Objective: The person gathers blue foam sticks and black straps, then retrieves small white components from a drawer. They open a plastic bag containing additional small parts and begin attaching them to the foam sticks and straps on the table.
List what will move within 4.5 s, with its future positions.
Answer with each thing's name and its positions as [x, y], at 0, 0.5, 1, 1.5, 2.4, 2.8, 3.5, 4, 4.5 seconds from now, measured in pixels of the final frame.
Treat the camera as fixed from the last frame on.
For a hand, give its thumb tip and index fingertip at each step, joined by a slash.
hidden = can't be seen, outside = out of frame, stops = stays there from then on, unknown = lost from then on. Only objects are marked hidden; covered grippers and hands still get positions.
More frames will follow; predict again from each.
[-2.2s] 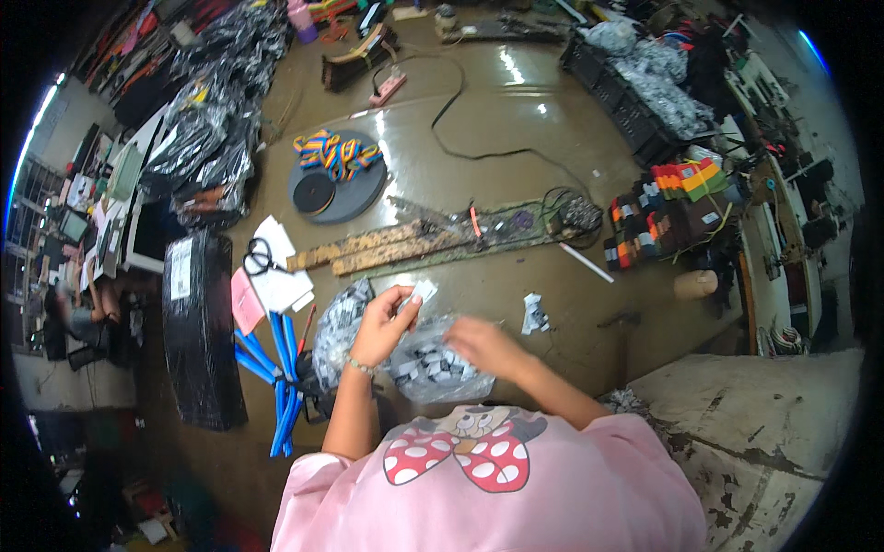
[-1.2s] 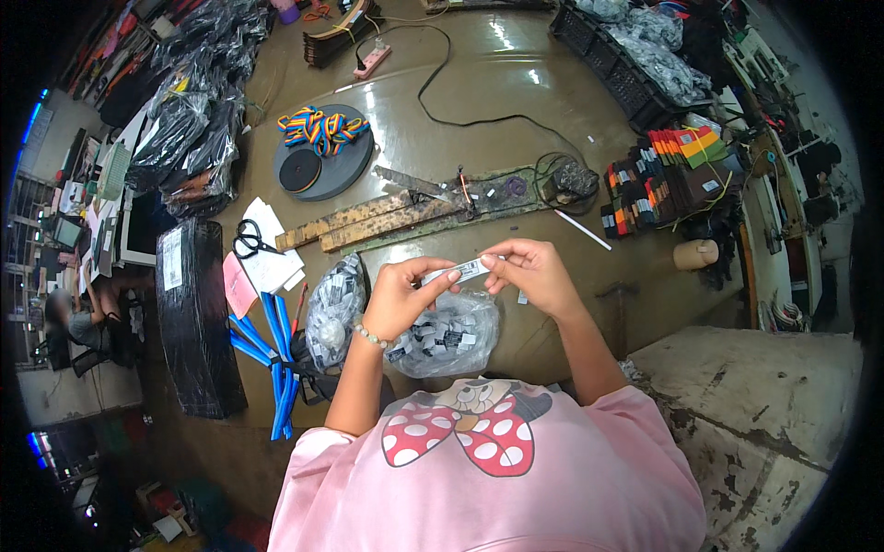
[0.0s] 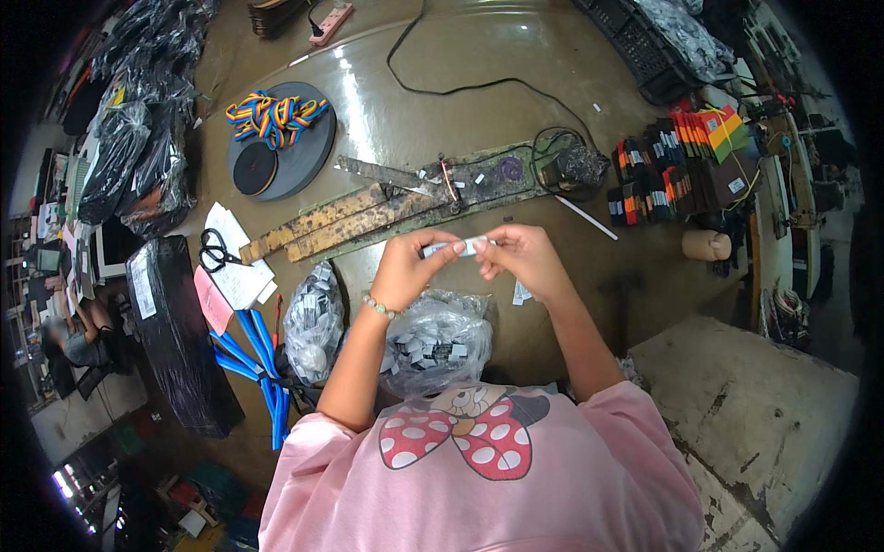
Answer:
white printed label strip: [463, 247] [442, 184] [440, 191] [449, 180] [456, 185] [455, 185] [371, 283] [337, 361] [444, 337]
left hand: [457, 249]/[456, 242] [437, 185]/[434, 187] [435, 192]/[431, 193] [446, 185]/[443, 185] [439, 190]/[437, 193] [438, 188]/[435, 191] [357, 294]/[365, 271] [321, 359]/[336, 353] [457, 345]/[455, 335]
right hand: [481, 245]/[476, 247] [459, 177]/[456, 184] [456, 186]/[458, 191] [462, 179]/[461, 178] [481, 180]/[480, 180] [479, 179]/[478, 181] [378, 377]/[353, 305] [317, 370]/[298, 359] [465, 322]/[468, 311]

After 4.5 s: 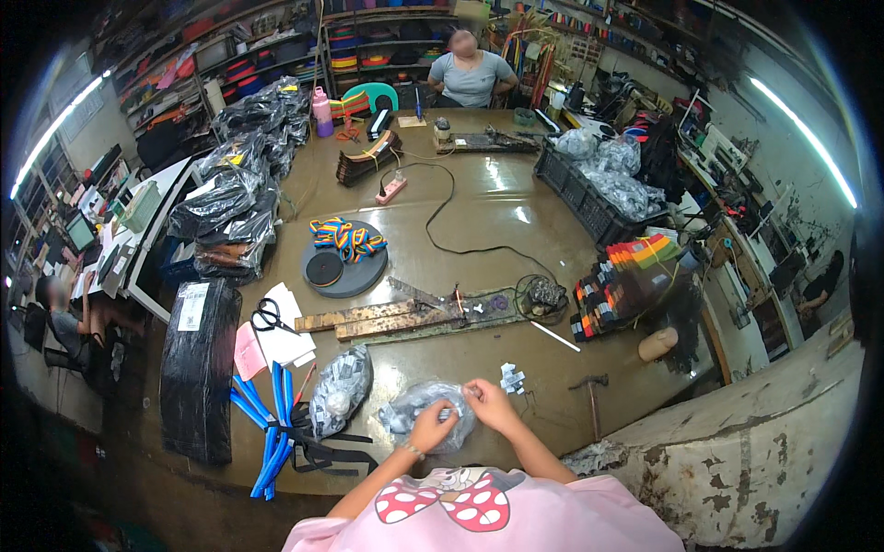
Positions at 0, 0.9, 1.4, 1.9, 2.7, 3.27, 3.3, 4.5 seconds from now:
large clear bag of labels: [425, 415] [439, 408] [445, 406] [436, 384] [418, 428] [451, 441] [452, 442] [432, 388]
left hand: [455, 418]/[454, 413] [403, 428]/[396, 417] [435, 419]/[429, 392] [409, 389]/[405, 382] [452, 436]/[452, 413] [467, 447]/[473, 437] [466, 443]/[471, 433] [423, 390]/[410, 401]
right hand: [464, 395]/[465, 390] [482, 363]/[470, 370] [494, 357]/[483, 359] [477, 433]/[495, 363] [429, 435]/[430, 381] [434, 409]/[434, 360] [438, 396]/[438, 352] [429, 417]/[424, 412]

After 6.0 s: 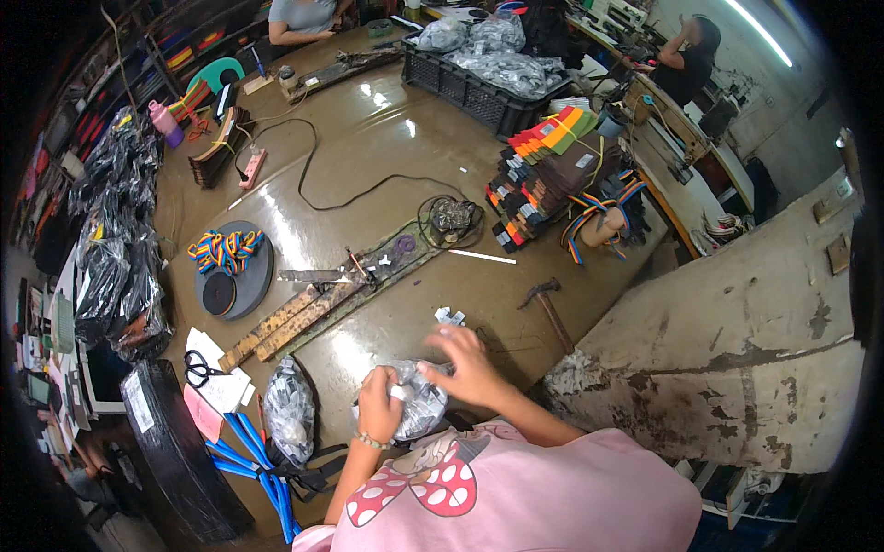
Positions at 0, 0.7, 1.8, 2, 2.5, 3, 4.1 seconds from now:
large clear bag of labels: [412, 400] [420, 277] [431, 33] hidden hidden hidden hidden
small knotted clear bag of labels: [290, 410] [290, 410] [287, 416] [286, 405] [326, 405] [340, 389] [326, 410]
left hand: [398, 389]/[395, 378] [349, 402]/[334, 375] [315, 455]/[293, 456] [306, 430]/[287, 422] [338, 438]/[334, 433] [360, 406]/[335, 383] [351, 421]/[341, 410]
right hand: [425, 375]/[436, 339] [452, 259]/[440, 247] [476, 104]/[447, 118] [375, 359]/[372, 344] [371, 407]/[357, 379] [362, 391]/[347, 377] [351, 401]/[350, 391]

